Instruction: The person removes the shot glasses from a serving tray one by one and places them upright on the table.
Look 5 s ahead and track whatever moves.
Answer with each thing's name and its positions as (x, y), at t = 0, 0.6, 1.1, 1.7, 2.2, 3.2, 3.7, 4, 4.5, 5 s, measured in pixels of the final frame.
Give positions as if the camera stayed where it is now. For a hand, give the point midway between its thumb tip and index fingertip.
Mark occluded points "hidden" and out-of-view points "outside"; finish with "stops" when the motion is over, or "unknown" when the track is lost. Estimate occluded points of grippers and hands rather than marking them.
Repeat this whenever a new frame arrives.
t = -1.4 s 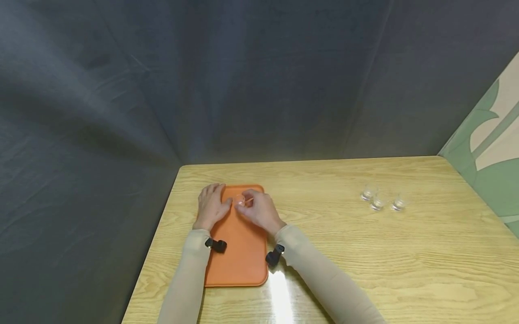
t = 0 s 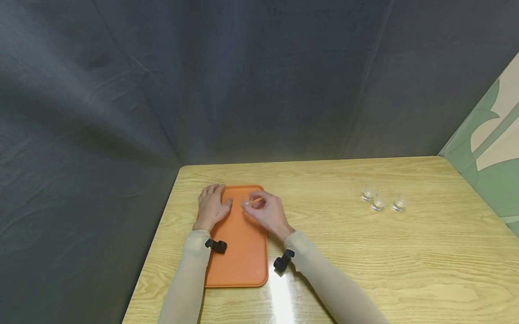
clear shot glass: (247, 202) (255, 205) (267, 205) (281, 202) (293, 201) (331, 200) (360, 202) (385, 204) (399, 204) (395, 208)
right hand: (251, 201) (260, 199) (273, 199) (287, 196) (299, 194) (340, 194) (372, 196) (394, 196) (408, 198) (407, 203)

